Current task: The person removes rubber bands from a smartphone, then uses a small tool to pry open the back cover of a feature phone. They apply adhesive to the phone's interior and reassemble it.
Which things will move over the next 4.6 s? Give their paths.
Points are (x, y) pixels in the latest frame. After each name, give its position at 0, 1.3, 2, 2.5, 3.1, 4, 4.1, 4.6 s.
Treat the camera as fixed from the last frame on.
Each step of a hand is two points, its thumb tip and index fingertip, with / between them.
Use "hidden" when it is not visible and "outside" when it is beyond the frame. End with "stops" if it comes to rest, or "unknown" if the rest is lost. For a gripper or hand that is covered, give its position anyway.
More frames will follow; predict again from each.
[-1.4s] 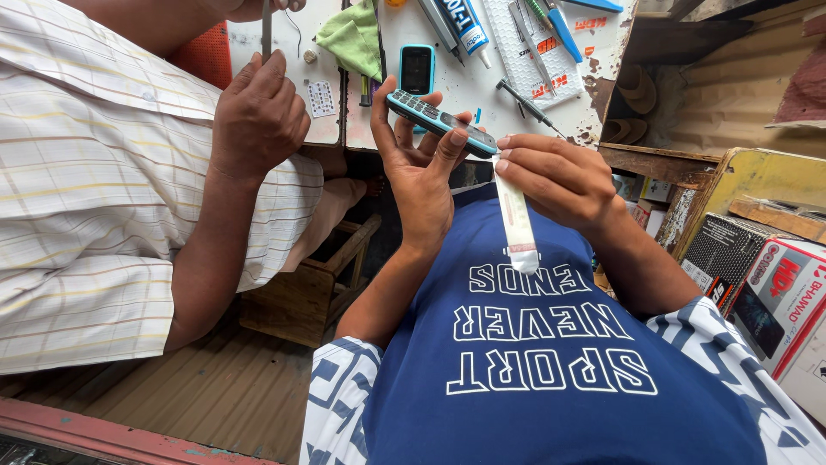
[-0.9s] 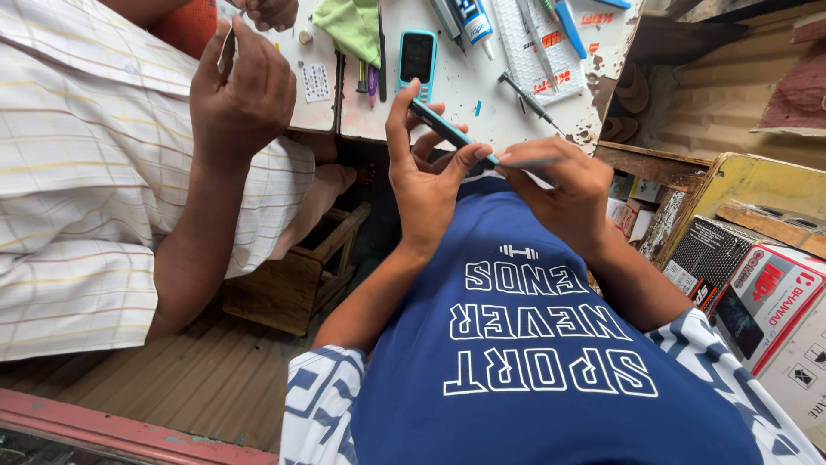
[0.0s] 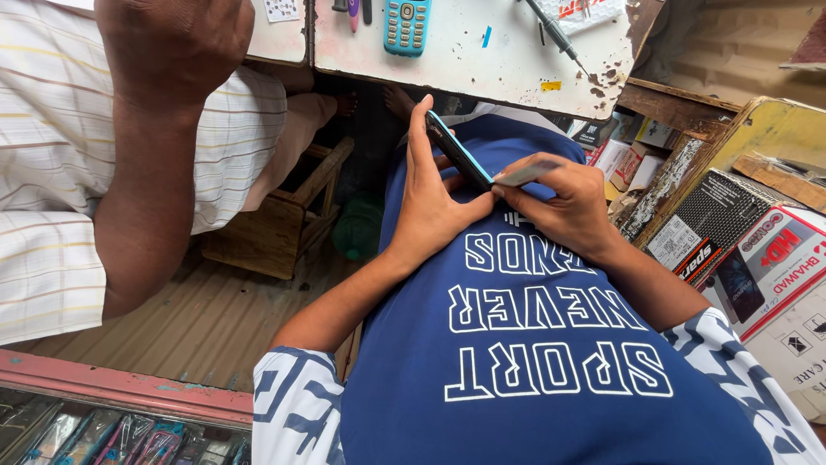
blue and black feature phone with open back: (461, 152) (469, 162) (471, 163) (474, 166) (471, 167) (481, 173) (484, 160) (486, 133)
flat metal pry tool: (527, 172) (514, 129) (518, 145) (522, 111) (501, 143) (530, 106) (560, 90) (566, 87)
left hand: (497, 196)/(425, 98) (499, 204)/(439, 103) (499, 205)/(443, 103) (504, 203)/(456, 106) (505, 198)/(465, 113) (514, 200)/(475, 110) (516, 191)/(474, 100) (515, 162)/(476, 69)
right hand: (501, 191)/(502, 177) (480, 154)/(487, 142) (484, 163)/(488, 150) (480, 141)/(490, 128) (478, 152)/(483, 139) (491, 136)/(495, 119) (502, 129)/(507, 111) (504, 120)/(514, 106)

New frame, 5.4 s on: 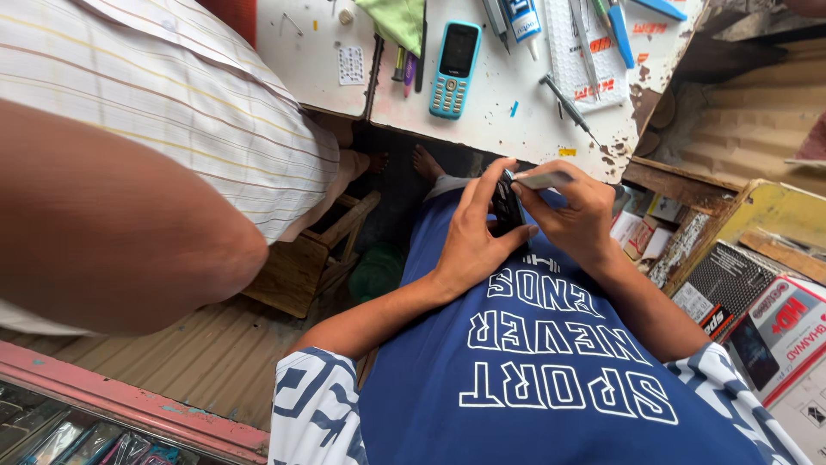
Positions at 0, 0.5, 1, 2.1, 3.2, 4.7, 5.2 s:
blue and black feature phone with open back: (507, 204) (507, 206) (506, 209) (517, 208) (502, 154) (489, 207) (489, 208)
flat metal pry tool: (543, 180) (554, 160) (539, 187) (579, 157) (533, 100) stops
small dark screwdriver: (568, 107) (568, 107) (568, 107) (568, 107) (568, 107) (549, 185) (548, 185)
left hand: (534, 231)/(512, 158) (536, 234)/(511, 157) (534, 235)/(512, 161) (542, 239)/(520, 161) (522, 186)/(479, 99) (500, 177)/(502, 159) (501, 178)/(503, 161)
right hand: (519, 186)/(524, 177) (522, 181)/(528, 171) (521, 190)/(525, 179) (535, 186)/(541, 173) (542, 153)/(536, 126) (533, 194)/(564, 176) (529, 203)/(580, 187)

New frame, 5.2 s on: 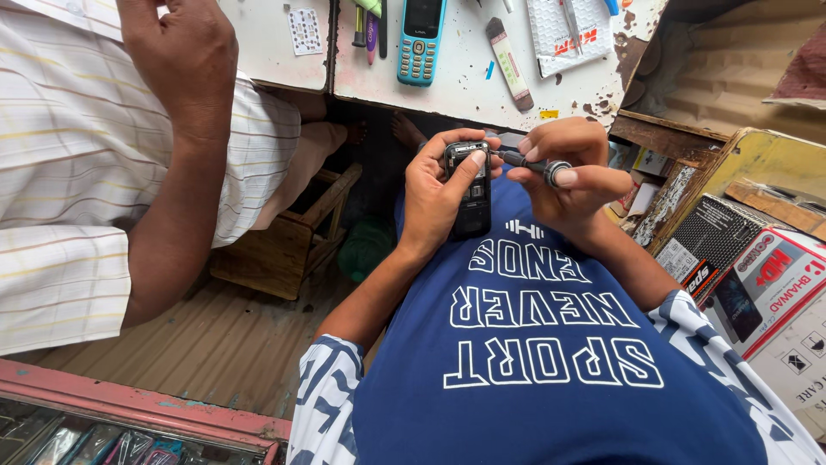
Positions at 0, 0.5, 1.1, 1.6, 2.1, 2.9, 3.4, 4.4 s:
blue and black feature phone with open back: (469, 189) (465, 187) (465, 184) (465, 182) (475, 141) (518, 82) (449, 118) (444, 78)
small dark screwdriver: (529, 163) (521, 163) (516, 148) (562, 119) (549, 154) (612, 64) (579, 46) (504, 5)
left hand: (479, 155)/(481, 136) (477, 152)/(479, 134) (476, 148)/(480, 131) (474, 145)/(480, 127) (485, 153)/(490, 104) (498, 100)/(535, 37) (448, 138)/(448, 76) (478, 66)/(445, 34)
right hand: (510, 184)/(563, 165) (518, 193)/(549, 164) (529, 173)/(544, 153) (582, 113)/(603, 89) (526, 131)/(501, 120) (621, 9)/outside unknown

